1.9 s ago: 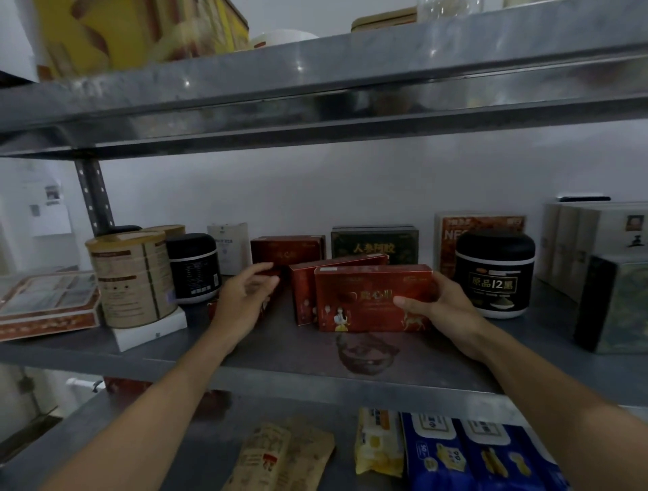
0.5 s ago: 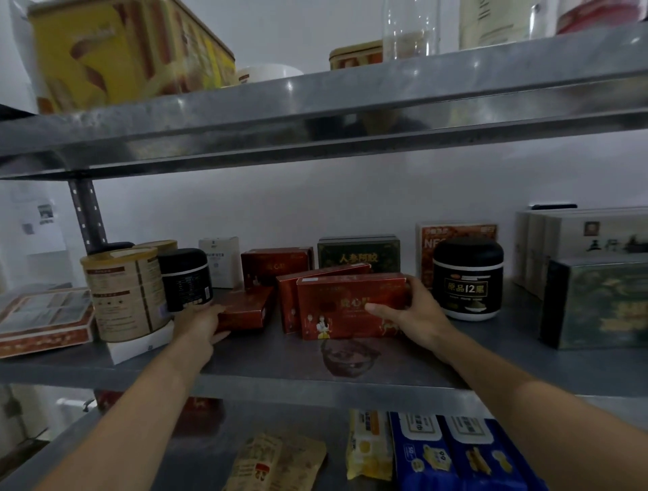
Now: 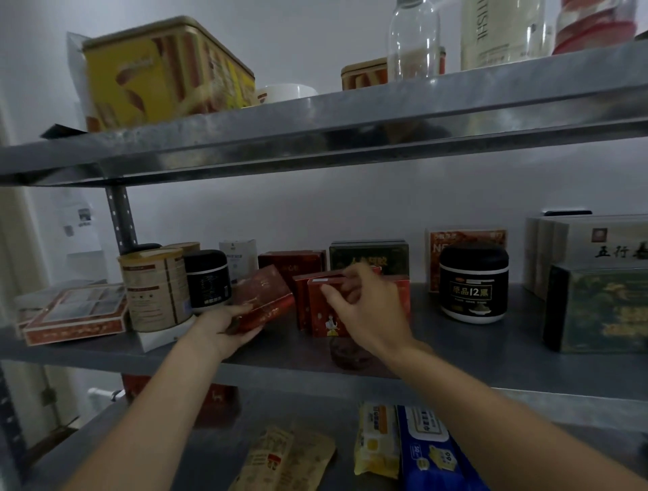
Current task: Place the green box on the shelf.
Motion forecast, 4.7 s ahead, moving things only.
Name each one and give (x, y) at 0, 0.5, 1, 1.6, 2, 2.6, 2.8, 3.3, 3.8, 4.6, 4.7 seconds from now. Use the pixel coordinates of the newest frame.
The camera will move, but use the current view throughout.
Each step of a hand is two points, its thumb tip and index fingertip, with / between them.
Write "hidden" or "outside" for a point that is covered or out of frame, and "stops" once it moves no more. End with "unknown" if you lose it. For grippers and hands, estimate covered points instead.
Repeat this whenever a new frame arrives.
red box with gold deer: (261, 298) (243, 289) (227, 274) (265, 247) (274, 268) (278, 278) (280, 276) (281, 275) (277, 274) (254, 259) (254, 259)
left hand: (257, 309)/(249, 302) (268, 325)/(219, 291) (223, 277)/(196, 247) (257, 246)/(237, 230) (268, 267)/(250, 253) (269, 279)/(256, 266) (272, 279)/(259, 265) (268, 280)/(259, 264) (265, 279)/(254, 264) (300, 297)/(295, 280) (305, 299)/(298, 280)
right hand: (323, 285)/(339, 274) (273, 296)/(283, 294) (260, 263)/(268, 253) (291, 237)/(308, 225) (300, 262)/(313, 250) (303, 269)/(313, 257) (306, 268)/(314, 256) (310, 265)/(314, 256) (304, 262)/(314, 250) (325, 277)/(341, 257) (333, 276)/(352, 251)

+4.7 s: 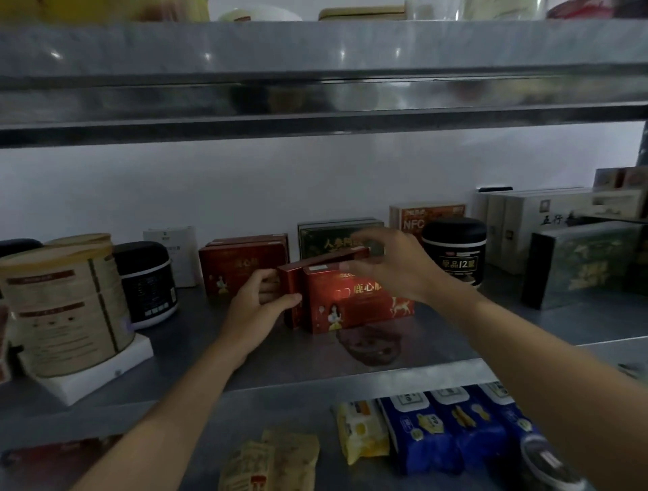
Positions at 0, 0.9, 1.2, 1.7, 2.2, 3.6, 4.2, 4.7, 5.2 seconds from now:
red box with gold deer: (309, 278) (244, 274) (241, 274) (241, 272) (240, 271) (240, 251) stops
red box with gold deer: (361, 298) (320, 294) (309, 295) (310, 295) (310, 295) (242, 282) stops
left hand: (300, 292)/(284, 269) (210, 289)/(206, 269) (213, 287)/(201, 266) (223, 282)/(201, 267) (220, 280)/(213, 266) (226, 291)/(203, 272) (224, 291)/(202, 277) (273, 293)/(263, 276) (455, 290)/(433, 276)
right hand: (341, 261)/(350, 230) (346, 288)/(350, 259) (332, 290)/(340, 261) (333, 291)/(340, 264) (332, 292)/(339, 265) (269, 287)/(277, 261) (273, 285)/(278, 267) (303, 290)/(317, 265) (495, 296)/(515, 269)

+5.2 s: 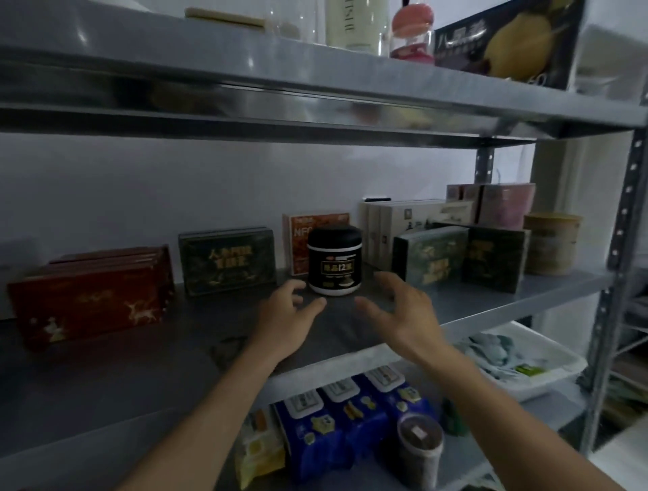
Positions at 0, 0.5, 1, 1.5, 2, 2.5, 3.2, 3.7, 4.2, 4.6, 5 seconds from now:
green box with gold lettering: (431, 259) (427, 263) (419, 264) (415, 266) (376, 265) (288, 279) (147, 310) (132, 315) (137, 314) stops
green box with gold lettering: (491, 257) (491, 257) (491, 257) (498, 256) (528, 246) (476, 259) (287, 288) (253, 278) (231, 270) (227, 264) (226, 262)
left hand: (324, 293)/(309, 280) (427, 261)/(381, 239) (426, 270)/(394, 236) (420, 266)/(383, 234) (377, 270)/(337, 235) (279, 283)/(234, 250) (114, 313)/(58, 279) (93, 325)/(51, 285) (95, 324)/(56, 281) (103, 322)/(58, 280) (101, 327)/(63, 280)
right hand: (356, 294)/(374, 269) (483, 269)/(490, 259) (507, 253)/(544, 231) (504, 255)/(519, 247) (536, 241)/(552, 229) (484, 250)/(496, 239) (318, 278)/(334, 264) (282, 272)/(293, 253) (251, 283)/(272, 252) (249, 275)/(271, 252) (249, 274)/(272, 254)

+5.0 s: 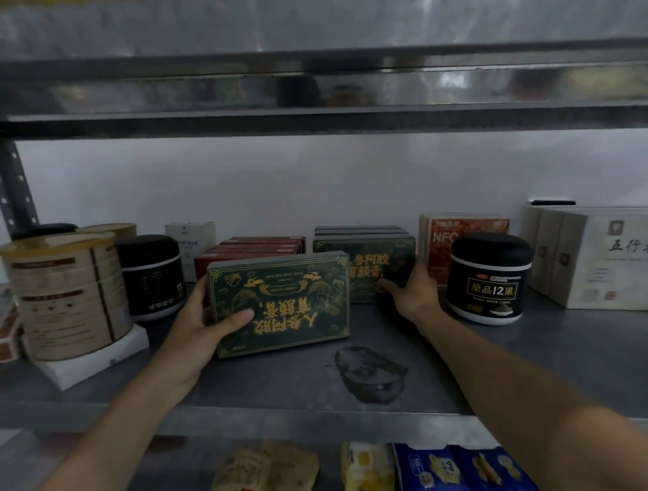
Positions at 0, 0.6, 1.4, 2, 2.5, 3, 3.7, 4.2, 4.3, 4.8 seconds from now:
green box with gold lettering: (280, 304) (284, 305) (319, 283) (345, 300) (363, 285) (366, 276) stops
green box with gold lettering: (367, 269) (363, 237) stops
left hand: (251, 312)/(230, 263) (256, 313)/(239, 277) (312, 297)/(287, 256) (315, 315)/(297, 285) (345, 322)/(322, 277) (352, 307)/(329, 267) (352, 304)/(328, 266) (353, 299)/(328, 264) stops
right hand: (381, 279)/(407, 259) (334, 326)/(340, 287) (337, 283)/(370, 232) (387, 292)/(403, 251) (388, 310)/(408, 252) (394, 304)/(407, 254) (392, 304)/(402, 259) (382, 289)/(401, 258) stops

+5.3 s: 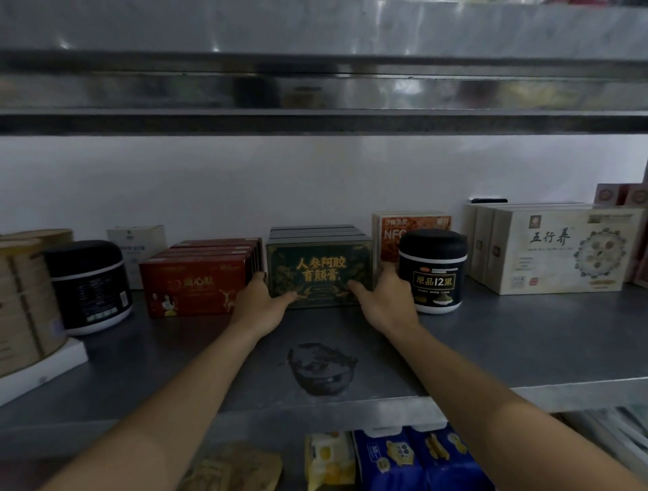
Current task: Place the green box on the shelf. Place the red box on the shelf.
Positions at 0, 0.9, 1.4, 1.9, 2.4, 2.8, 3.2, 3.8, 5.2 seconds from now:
green box with gold lettering: (320, 271) (339, 266) stops
orange NFC box: outside outside outside outside outside (2, 291) (43, 274) (68, 252) (28, 247)
left hand: (296, 290)/(273, 272) (106, 336)/(96, 321) outside outside outside outside outside outside outside
right hand: (350, 280)/(375, 269) (146, 359)/(180, 305) outside outside outside outside outside outside outside

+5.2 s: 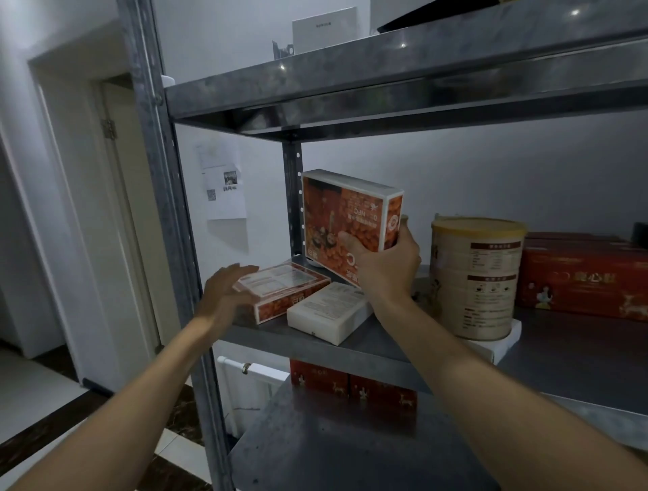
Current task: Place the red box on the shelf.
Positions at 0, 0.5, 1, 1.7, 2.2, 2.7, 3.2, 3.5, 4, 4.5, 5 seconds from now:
orange NFC box: (350, 228) (343, 233) (349, 212) (327, 228) (321, 249) (394, 288) outside outside outside outside outside
orange NFC box: (281, 290) (273, 298) (265, 272) (237, 258) (221, 268) (267, 289) (538, 363) outside outside outside outside
left hand: (263, 299)/(262, 273) (253, 332)/(264, 295) (245, 275)/(240, 259) (221, 265)/(202, 244) (197, 267)/(180, 242) (243, 284)/(215, 247) (510, 348)/(447, 279) outside/(594, 285) outside outside outside
right hand: (342, 232)/(372, 221) (334, 240)/(363, 228) (337, 221)/(370, 211) (324, 224)/(358, 207) (330, 247)/(360, 223) (407, 288)/(435, 253) outside outside outside outside outside

